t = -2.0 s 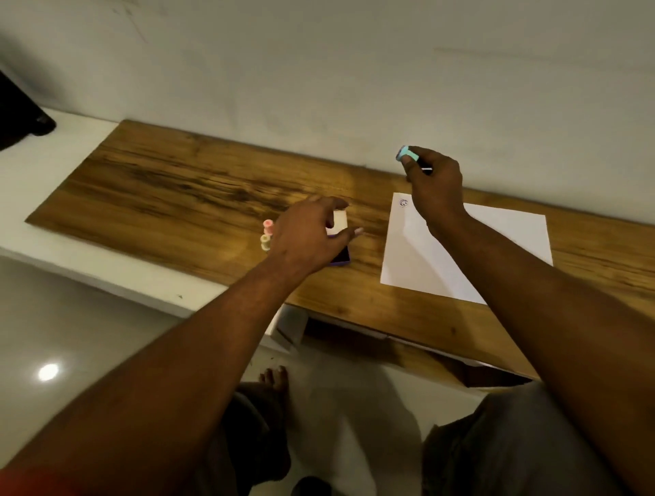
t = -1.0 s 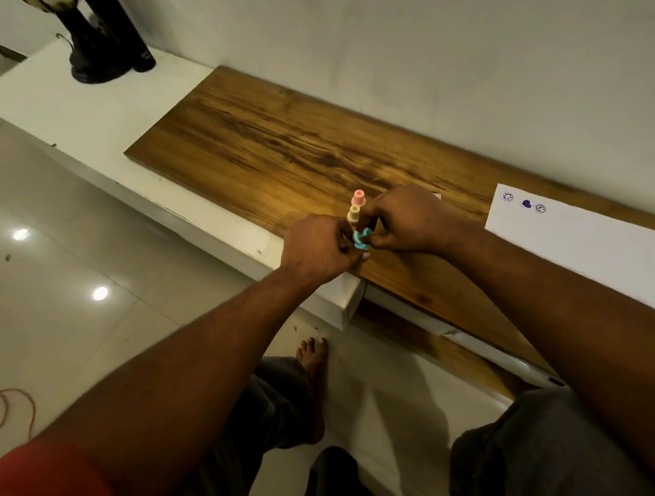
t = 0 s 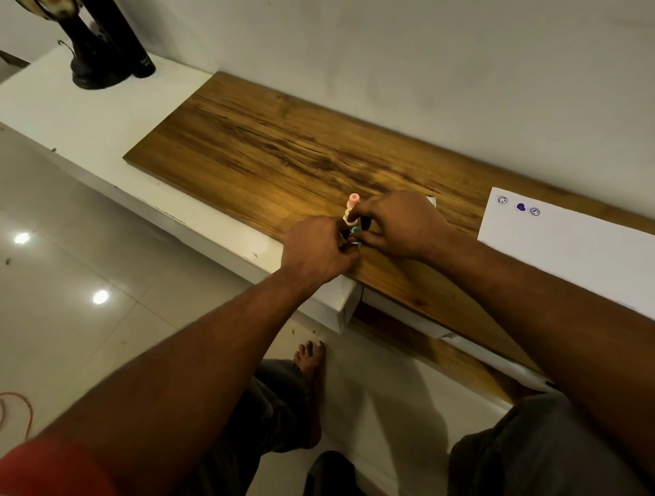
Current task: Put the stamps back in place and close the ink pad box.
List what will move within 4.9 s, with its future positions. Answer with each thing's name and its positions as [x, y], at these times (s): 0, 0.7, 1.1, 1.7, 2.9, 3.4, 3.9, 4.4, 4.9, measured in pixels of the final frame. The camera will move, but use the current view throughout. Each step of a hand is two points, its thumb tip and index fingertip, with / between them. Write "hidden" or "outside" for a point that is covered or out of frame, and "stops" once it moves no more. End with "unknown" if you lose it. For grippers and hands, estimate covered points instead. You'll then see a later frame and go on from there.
white ink pad lid: [430, 201] [430, 201] [408, 207] [414, 204] [402, 239] [403, 238] [411, 239] stops
left hand: [356, 242]/[345, 230] [402, 259]/[393, 243] [413, 266]/[405, 236] [413, 276]/[403, 247] [418, 286]/[399, 267] [419, 285]/[401, 268] [411, 248]/[382, 223] [416, 247]/[388, 221] [419, 244]/[387, 223]
right hand: [352, 231]/[349, 214] [409, 199]/[414, 179] [408, 213]/[413, 192] [412, 216]/[409, 201] [391, 257]/[391, 218] [393, 260]/[393, 216] [424, 222]/[445, 227] [434, 228]/[439, 230] [432, 232]/[438, 231]

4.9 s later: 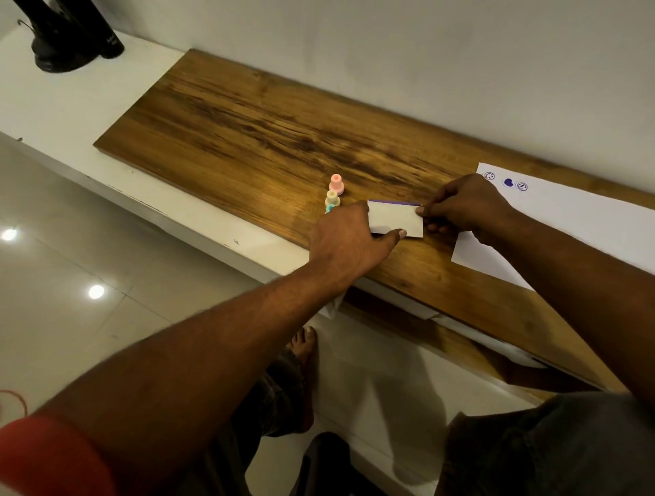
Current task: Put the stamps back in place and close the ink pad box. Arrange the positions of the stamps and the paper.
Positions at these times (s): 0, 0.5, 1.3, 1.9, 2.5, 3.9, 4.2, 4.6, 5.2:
pink stamp: [336, 183] [336, 183] [336, 183] [336, 183] [336, 183] [336, 183] [347, 158] [404, 126] [404, 124]
purple ink pad box: [396, 221] [395, 210] [394, 199] [393, 197] [425, 151] [409, 144] stops
white ink pad lid: [396, 219] [395, 207] [394, 196] [394, 195] [428, 146] [409, 133] stops
left hand: [402, 224]/[370, 204] [406, 224]/[382, 205] [393, 236]/[379, 240] [395, 235]/[378, 238] [408, 209]/[389, 208] [299, 141]/[299, 149] [305, 144]/[299, 151] [312, 145]/[304, 149] [315, 142]/[305, 146]
right hand: [417, 212]/[423, 210] [397, 197]/[417, 186] [374, 217]/[407, 173] [375, 215]/[408, 174] [409, 177]/[431, 131] [342, 185]/[323, 163] [344, 160]/[337, 142] [408, 125]/[416, 104] [356, 176]/[342, 158]

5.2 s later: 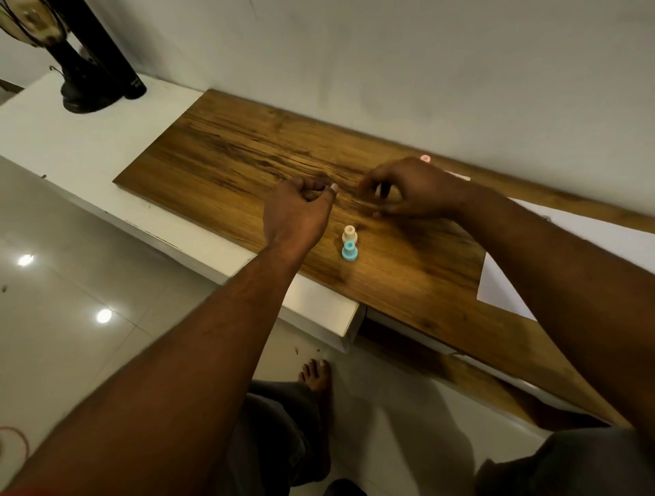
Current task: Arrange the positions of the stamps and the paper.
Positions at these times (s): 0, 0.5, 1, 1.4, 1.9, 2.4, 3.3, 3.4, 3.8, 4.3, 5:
blue stamp: [349, 251] [349, 251] [349, 251] [349, 251] [352, 252] [395, 198] [404, 193] [404, 199] stops
pale yellow stamp: [349, 234] [372, 195] [412, 176] stops
white paper sheet: [581, 268] [581, 268] [581, 268] [581, 268] [581, 268] [581, 268] [581, 268] [581, 268] [581, 268] [627, 294] [620, 282]
left hand: [334, 181]/[323, 184] [335, 183]/[324, 186] [338, 184]/[328, 188] [343, 186]/[332, 189] [340, 181]/[333, 184] [342, 181]/[334, 186] [342, 183]/[333, 187] [343, 182]/[335, 187] [399, 201]/[384, 190] [534, 328]/[534, 278] [536, 310]/[518, 264]
right hand: [375, 213]/[360, 195] [368, 201]/[374, 191] [409, 181]/[424, 181] [400, 167]/[426, 165] [357, 262]/[346, 243] [384, 204]/[403, 192] [386, 203]/[417, 192] [383, 194]/[417, 184] [457, 214]/[477, 196] [593, 308]/[628, 268] [585, 299]/[616, 260]

